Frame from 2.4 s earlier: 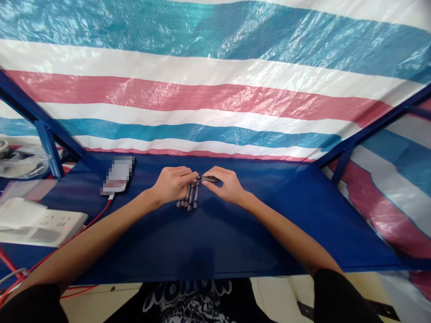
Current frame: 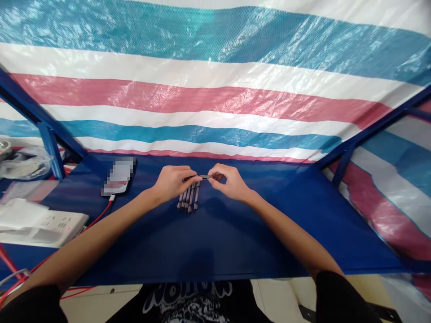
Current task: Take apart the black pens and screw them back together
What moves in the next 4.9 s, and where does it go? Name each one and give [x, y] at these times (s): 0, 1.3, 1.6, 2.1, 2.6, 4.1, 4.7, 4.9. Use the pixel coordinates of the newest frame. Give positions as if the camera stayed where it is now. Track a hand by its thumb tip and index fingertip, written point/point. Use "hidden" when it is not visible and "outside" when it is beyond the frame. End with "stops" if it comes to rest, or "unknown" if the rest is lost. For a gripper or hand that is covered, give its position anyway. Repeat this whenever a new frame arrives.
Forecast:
black pen: [204, 177] [203, 177] [204, 179] [204, 178] [208, 193] stops
black pen: [181, 197] [181, 197] [181, 197] [181, 197] [181, 195] [188, 192] stops
black pen: [185, 197] [185, 197] [185, 197] [185, 197] [185, 197] [191, 192] stops
left hand: [201, 178]/[195, 179] [200, 178]/[196, 178] [203, 180]/[195, 184] [201, 178]/[192, 189] [193, 188]/[187, 186] [191, 178]/[186, 184] stops
right hand: [209, 179]/[210, 180] [206, 178]/[210, 178] [206, 180]/[209, 179] [208, 172]/[209, 173] [208, 177]/[208, 173] [206, 184]/[202, 185] stops

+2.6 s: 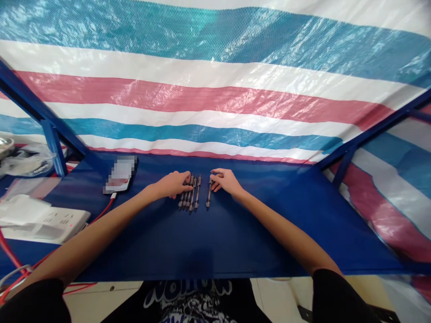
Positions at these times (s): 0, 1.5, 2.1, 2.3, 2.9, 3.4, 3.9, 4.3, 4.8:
black pen: [182, 194] [189, 191] [190, 193] [190, 192] [187, 192] [185, 187] [187, 176] [195, 173] [197, 177]
left hand: [194, 187]/[188, 184] [193, 177]/[187, 183] [193, 177]/[187, 184] [193, 177]/[187, 183] [191, 179]/[186, 183] [191, 179]/[186, 182] [193, 174]/[193, 175] [193, 174]/[197, 172] [196, 177]/[200, 175]
right hand: [209, 176]/[209, 173] [207, 183]/[204, 184] [208, 182]/[205, 183] [208, 182]/[205, 183] [208, 182]/[204, 183] [207, 182]/[204, 183] [208, 181]/[204, 182] [210, 178]/[207, 170] [213, 175]/[208, 172]

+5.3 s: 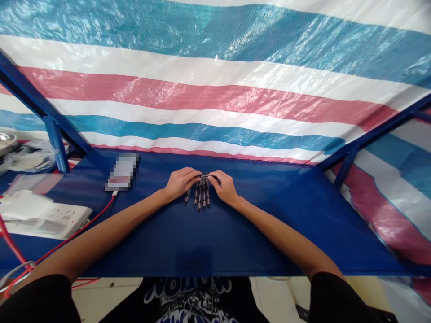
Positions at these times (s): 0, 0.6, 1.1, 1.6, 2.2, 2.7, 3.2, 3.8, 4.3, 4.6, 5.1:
left hand: [200, 178]/[201, 175] [200, 179]/[201, 175] [200, 179]/[201, 175] [199, 183]/[199, 181] [195, 186]/[200, 184] [200, 178]/[198, 183] [201, 180]/[193, 186] [201, 185]/[201, 183] [200, 183]/[199, 184] [197, 178]/[194, 184] [200, 181]/[196, 182]
right hand: [210, 176]/[207, 178] [211, 175]/[208, 177] [207, 179]/[205, 178] [204, 182]/[207, 187] [202, 180]/[208, 194] [206, 176]/[209, 184] [208, 182]/[211, 186] [207, 180]/[218, 191] [206, 180]/[211, 193] [204, 183]/[203, 182] [205, 182]/[212, 191]

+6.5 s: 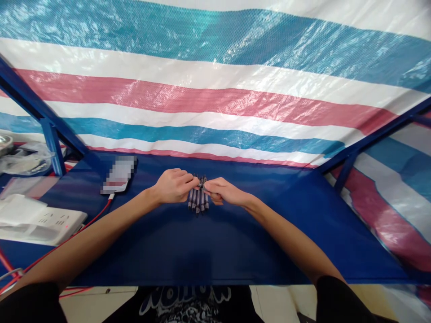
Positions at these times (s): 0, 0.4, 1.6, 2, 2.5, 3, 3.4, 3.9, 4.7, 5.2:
right hand: [204, 183]/[214, 194] [202, 183]/[203, 191] [200, 189]/[203, 191] [201, 186]/[210, 197] [201, 186]/[201, 185] [198, 189]/[203, 196] [201, 189]/[212, 195] [201, 187]/[202, 187] [200, 190]/[212, 198] [205, 189]/[219, 197]

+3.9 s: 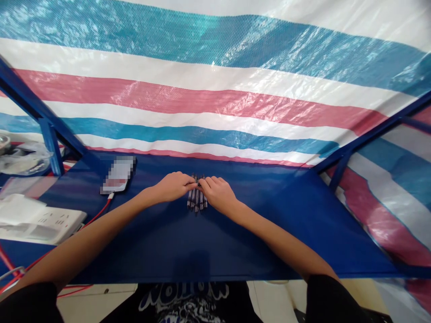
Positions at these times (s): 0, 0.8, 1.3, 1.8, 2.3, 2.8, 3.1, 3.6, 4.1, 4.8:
left hand: [197, 183]/[188, 190] [194, 186]/[189, 187] [191, 184]/[189, 184] [192, 179]/[187, 180] [194, 181]/[188, 182] [194, 180]/[187, 180] [193, 179]/[187, 180] [194, 180]/[187, 180] [191, 181]/[188, 180] [189, 179]/[186, 180]
right hand: [199, 187]/[201, 187] [199, 189]/[211, 197] [203, 188]/[218, 196] [204, 181]/[207, 183] [201, 187]/[202, 186] [202, 186]/[203, 186] [201, 185]/[204, 189] [202, 184]/[210, 193] [202, 184]/[212, 196] [205, 182]/[217, 194]

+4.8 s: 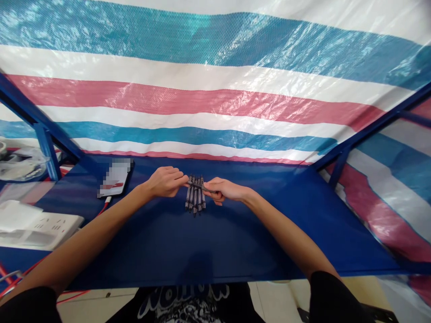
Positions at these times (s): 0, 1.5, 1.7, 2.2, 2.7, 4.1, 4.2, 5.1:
black pen: [188, 184] [179, 192] [180, 193] [182, 197] stops
black pen: [189, 195] [189, 195] [189, 195] [189, 195] [188, 194] [186, 189] [187, 182] [198, 179]
black pen top barrel: [212, 191] [197, 167] stops
left hand: [186, 181]/[183, 181] [183, 189]/[174, 199] [185, 187]/[178, 196] [190, 179]/[184, 184] [190, 182]/[186, 185] [190, 178]/[185, 182] [190, 175]/[185, 181] [197, 181]/[196, 183]
right hand: [202, 183]/[214, 195] [193, 168]/[196, 171] [195, 169]/[194, 168] [195, 168]/[195, 167] [198, 168]/[194, 164] unknown

